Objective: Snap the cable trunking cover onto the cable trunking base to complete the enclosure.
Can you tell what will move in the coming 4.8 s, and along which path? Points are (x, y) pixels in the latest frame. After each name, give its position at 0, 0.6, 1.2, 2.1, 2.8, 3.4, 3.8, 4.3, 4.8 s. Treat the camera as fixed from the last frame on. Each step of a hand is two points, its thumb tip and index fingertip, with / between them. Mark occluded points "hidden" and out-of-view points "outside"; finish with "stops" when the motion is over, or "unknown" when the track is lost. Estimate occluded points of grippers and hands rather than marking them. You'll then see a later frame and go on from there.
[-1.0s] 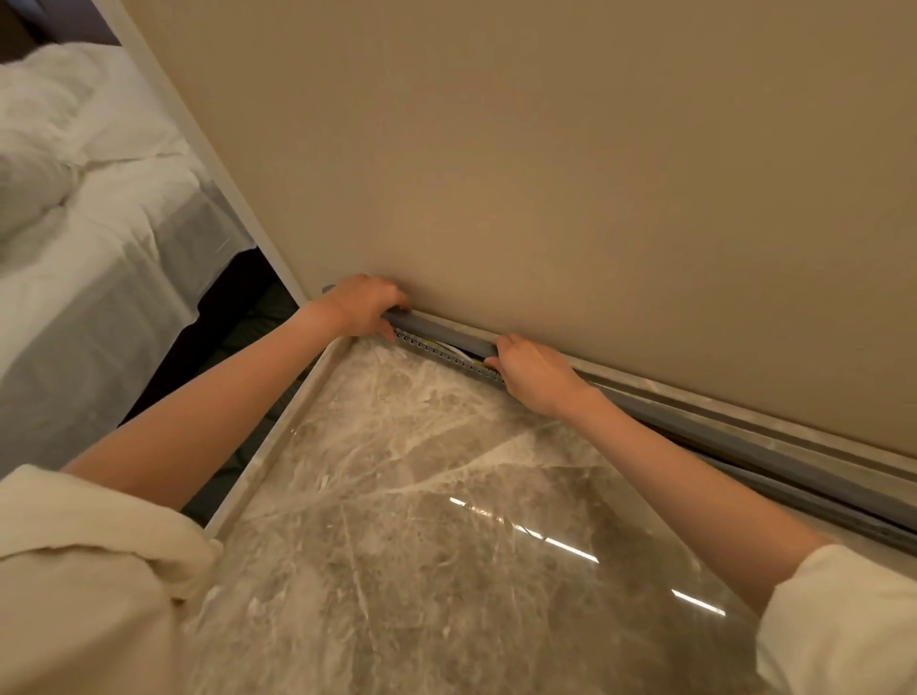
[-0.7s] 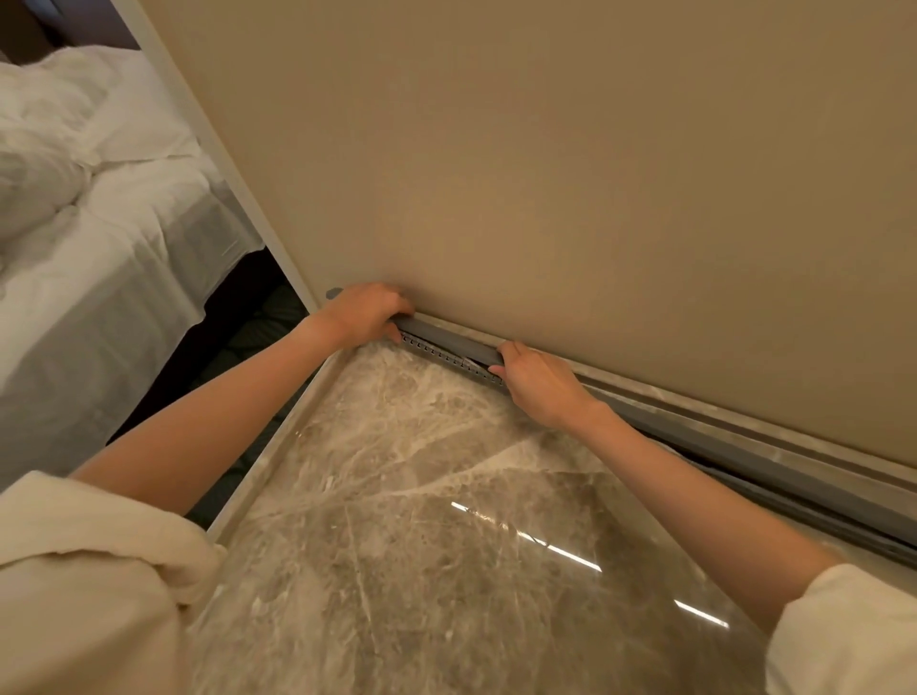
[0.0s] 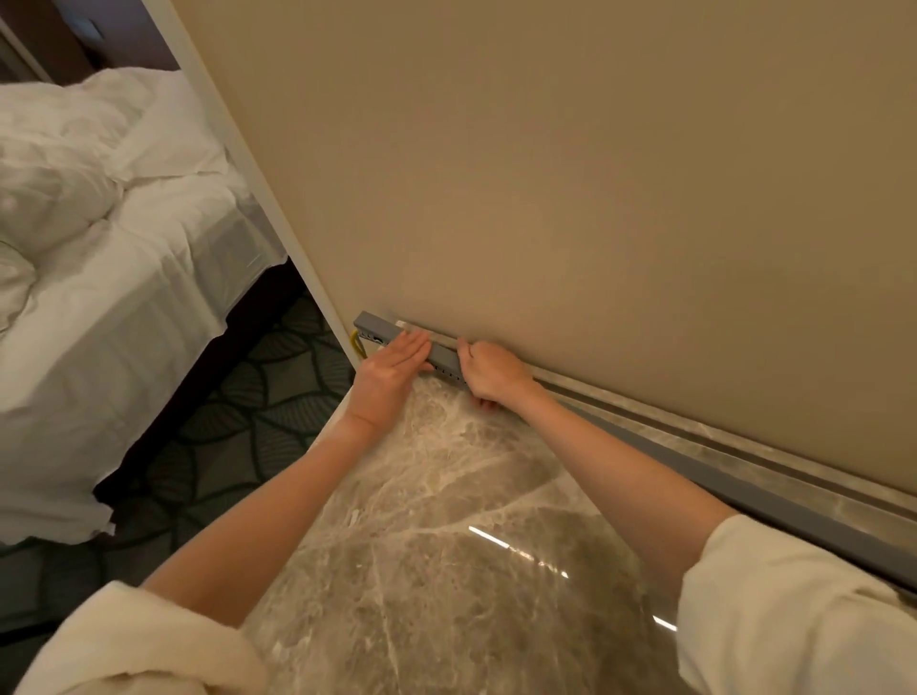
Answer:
grey slotted cable trunking with cover: (630, 441) (637, 446) (620, 450) (634, 477) (720, 525) (759, 545) (813, 561) (796, 534) (815, 512)
left hand: (419, 373)/(425, 348) (365, 343)/(374, 310) (355, 352)/(362, 330) (364, 371)/(367, 356) (591, 496)/(595, 446) (870, 624)/(868, 575) (837, 580)/(866, 571) (823, 557)/(844, 530) (779, 511)/(791, 483)
right hand: (463, 339)/(468, 392) (465, 338)/(468, 382) (410, 353)/(405, 381) (423, 371)/(435, 398) (815, 505)/(800, 474) outside outside outside outside

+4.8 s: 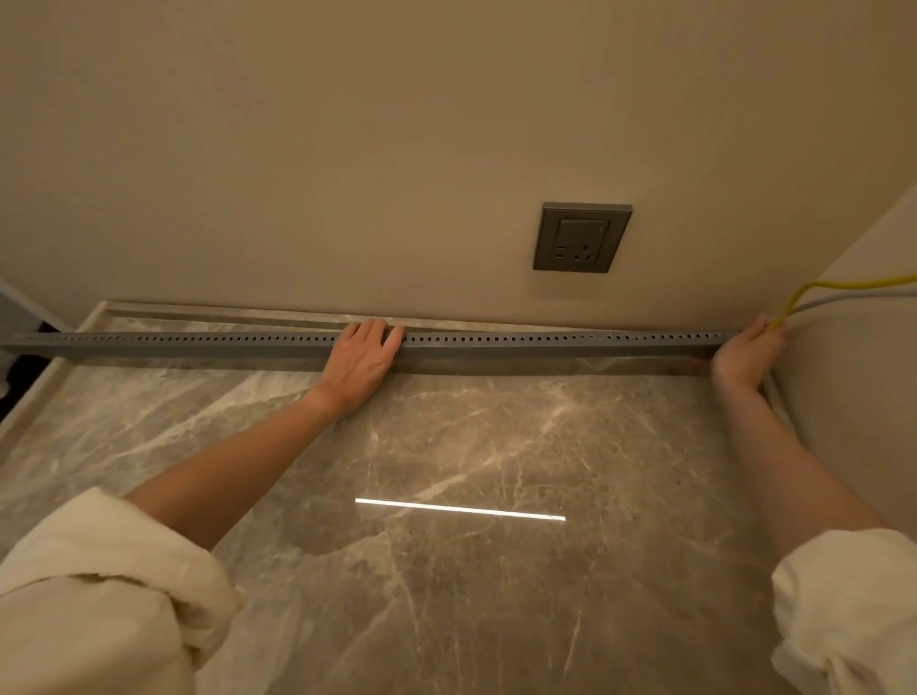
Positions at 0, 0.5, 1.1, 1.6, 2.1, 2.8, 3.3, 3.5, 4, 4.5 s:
grey slotted cable trunking with cover: (401, 344) (426, 317) (416, 323) (419, 328) (422, 325) (414, 327) (423, 321) stops
left hand: (382, 351)/(389, 331) (393, 324)/(405, 307) (432, 333)/(403, 307) (318, 313)/(313, 332) (322, 304)/(323, 316) (324, 313)/(318, 319) (336, 310)/(329, 315) (335, 304)/(335, 317) (337, 303)/(333, 319) (332, 302)/(343, 337)
right hand: (771, 319)/(760, 327) (783, 305)/(755, 322) (667, 318)/(665, 337) (680, 330)/(686, 342) (678, 318)/(685, 342) (672, 317)/(679, 337) (681, 318)/(682, 328) (683, 317)/(671, 335) (678, 311)/(658, 344) (682, 324)/(668, 348)

